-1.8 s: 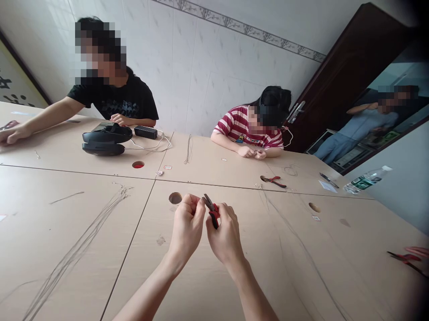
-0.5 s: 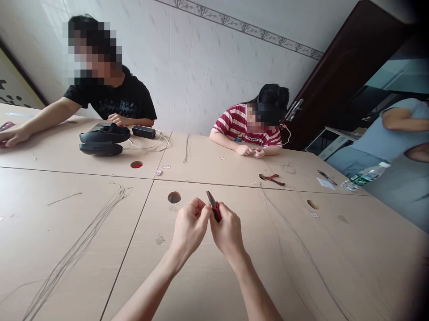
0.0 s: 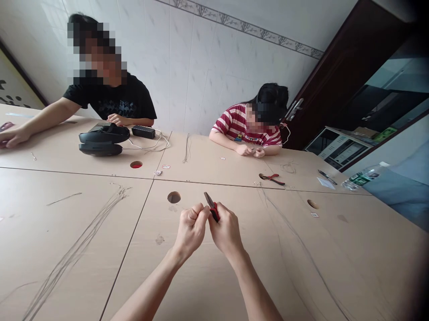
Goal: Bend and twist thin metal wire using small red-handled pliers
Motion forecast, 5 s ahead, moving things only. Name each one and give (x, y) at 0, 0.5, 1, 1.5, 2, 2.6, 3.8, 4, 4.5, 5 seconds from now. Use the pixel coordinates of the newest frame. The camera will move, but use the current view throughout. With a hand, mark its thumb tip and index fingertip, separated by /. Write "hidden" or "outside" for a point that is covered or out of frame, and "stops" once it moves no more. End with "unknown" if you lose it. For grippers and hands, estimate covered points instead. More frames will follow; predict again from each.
small red-and-black pliers: (212, 208) (212, 207) (215, 205) (214, 208) (214, 208) (219, 206) (231, 206) stops
left hand: (207, 207)/(192, 221) (207, 209)/(192, 220) (209, 207)/(196, 222) (208, 202)/(207, 209) (207, 202)/(207, 208) (210, 202)/(210, 208) (211, 205)/(210, 211) (212, 205)/(211, 211) (212, 206)/(212, 209) (210, 205)/(210, 212)
right hand: (210, 210)/(215, 221) (210, 212)/(215, 219) (212, 208)/(216, 218) (211, 209)/(211, 218) (212, 210)/(212, 217) (210, 208)/(209, 210) (218, 205)/(219, 215) stops

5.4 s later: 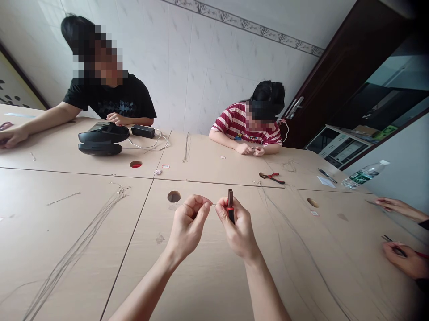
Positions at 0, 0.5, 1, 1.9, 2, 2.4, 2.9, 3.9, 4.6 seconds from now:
thin metal wire: (213, 204) (213, 205) (214, 207) (215, 206) (214, 206) (214, 207) (214, 207) (213, 207) (203, 209)
left hand: (209, 202)/(209, 211) (209, 206)/(210, 200) (212, 205)/(212, 213) (215, 209)/(214, 209) (215, 209)/(213, 209) (212, 207)/(213, 213) (211, 207)/(213, 211) (211, 206)/(213, 212) (179, 206)/(187, 204)

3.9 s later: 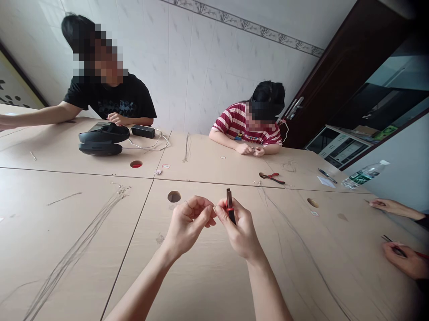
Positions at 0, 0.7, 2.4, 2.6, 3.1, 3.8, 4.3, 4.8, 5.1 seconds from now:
small red-and-black pliers: (230, 207) (234, 206) (234, 213) (235, 213) (236, 213) (230, 213) (240, 205) stops
thin metal wire: (213, 207) (204, 209) (199, 220) (210, 217) (195, 219) (200, 208) (220, 208) (222, 210) (215, 217)
left hand: (212, 206)/(213, 212) (179, 206)/(187, 204) (191, 218)/(206, 203) (208, 242)/(235, 242) (150, 229)/(197, 306) (177, 172)/(193, 168) (219, 204)/(231, 236) (229, 247)/(238, 314) (211, 233)/(229, 301)
right hand: (217, 207)/(220, 217) (221, 205)/(224, 215) (220, 211)/(224, 222) (220, 211)/(225, 222) (222, 210)/(226, 222) (217, 211)/(220, 221) (227, 202)/(228, 212) stops

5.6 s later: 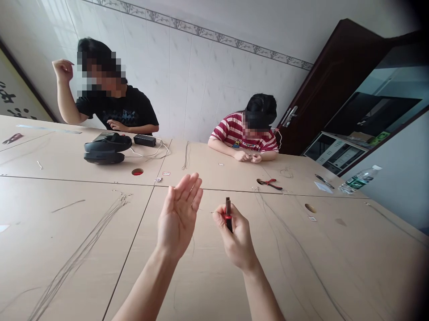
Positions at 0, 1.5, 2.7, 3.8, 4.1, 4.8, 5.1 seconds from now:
small red-and-black pliers: (229, 216) (228, 214) (309, 254) (234, 222) (218, 208) (213, 205) (214, 203)
thin metal wire: (204, 214) (212, 214) (204, 216) (203, 207) stops
left hand: (173, 185)/(191, 177) (207, 212)/(204, 220) (201, 206)/(198, 212) (198, 203)/(196, 210) stops
right hand: (216, 212)/(219, 222) (217, 210)/(218, 219) (300, 241)/(300, 245) (226, 221)/(225, 224) (207, 208)/(208, 208) (206, 203)/(206, 210) (207, 202)/(207, 209)

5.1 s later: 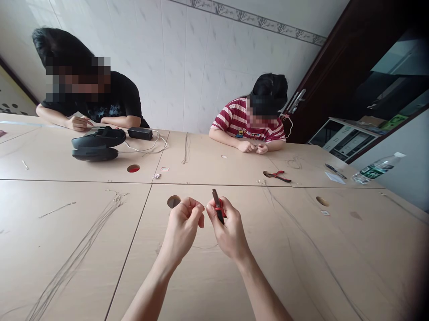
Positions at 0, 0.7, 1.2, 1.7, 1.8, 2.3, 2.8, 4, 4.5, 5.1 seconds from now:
small red-and-black pliers: (219, 206) (208, 213) (207, 210) (209, 209) (210, 209) (206, 213) (206, 209) (208, 208) stops
thin metal wire: (204, 208) (196, 201) (199, 200) (200, 201) (199, 200) (194, 198) (197, 198) (199, 201) (204, 203) (205, 206)
left hand: (200, 205)/(198, 216) (192, 198)/(190, 208) (198, 199)/(197, 210) (197, 199)/(195, 209) (195, 198)/(193, 208) (189, 195)/(187, 205) (193, 196)/(193, 206) (198, 200)/(199, 208) (202, 202)/(204, 212) (204, 205)/(205, 214)
right hand: (210, 206)/(211, 213) (209, 219)/(205, 219) (209, 216)/(204, 218) (209, 215)/(205, 214) (209, 213)/(205, 213) (207, 218)/(202, 217) (208, 217)/(203, 215) (205, 211)/(204, 221) (208, 210)/(207, 221) (211, 213)/(208, 221)

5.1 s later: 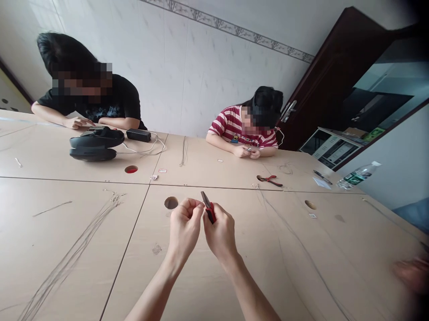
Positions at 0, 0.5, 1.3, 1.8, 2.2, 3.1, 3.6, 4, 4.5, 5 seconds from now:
small red-and-black pliers: (209, 208) (209, 208) (208, 208) (208, 207) (208, 209) (209, 211) (209, 209) (211, 211) (209, 218) (216, 247)
thin metal wire: (204, 205) (203, 207) (202, 205) (202, 206) (203, 209) (204, 213) (204, 212) (203, 214) (200, 213) (197, 214)
left hand: (203, 204)/(203, 213) (202, 206)/(189, 222) (200, 204)/(197, 212) (200, 207)/(194, 217) (204, 206)/(189, 223) (205, 213)/(189, 231) (203, 212)/(189, 227) (201, 214)/(190, 229) (199, 215)/(199, 220) (194, 215)/(191, 222)
right hand: (209, 213)/(206, 220) (208, 214)/(209, 222) (209, 214)/(205, 218) (208, 213)/(205, 218) (209, 213)/(207, 220) (210, 217)/(212, 224) (209, 214)/(207, 222) (210, 217)/(204, 219) (211, 224)/(209, 230) (213, 248)/(210, 249)

